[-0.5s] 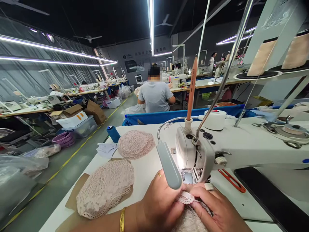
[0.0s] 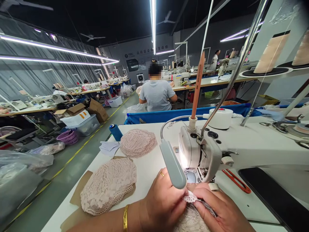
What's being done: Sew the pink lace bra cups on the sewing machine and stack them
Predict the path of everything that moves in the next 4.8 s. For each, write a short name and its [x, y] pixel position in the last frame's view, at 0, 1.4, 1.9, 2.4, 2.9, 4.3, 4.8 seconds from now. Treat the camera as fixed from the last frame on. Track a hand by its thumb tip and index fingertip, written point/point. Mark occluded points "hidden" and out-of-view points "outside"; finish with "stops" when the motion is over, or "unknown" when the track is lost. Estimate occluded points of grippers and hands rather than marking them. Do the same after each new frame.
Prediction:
pink lace bra cup: [190, 216] [191, 218] outside [196, 217] [194, 214] [196, 208] [206, 202]
left hand: [184, 194]/[186, 199] [190, 196]/[193, 199] outside [190, 200]/[181, 207] [191, 204]/[184, 201] [191, 198]/[186, 190] [184, 194]/[188, 188]

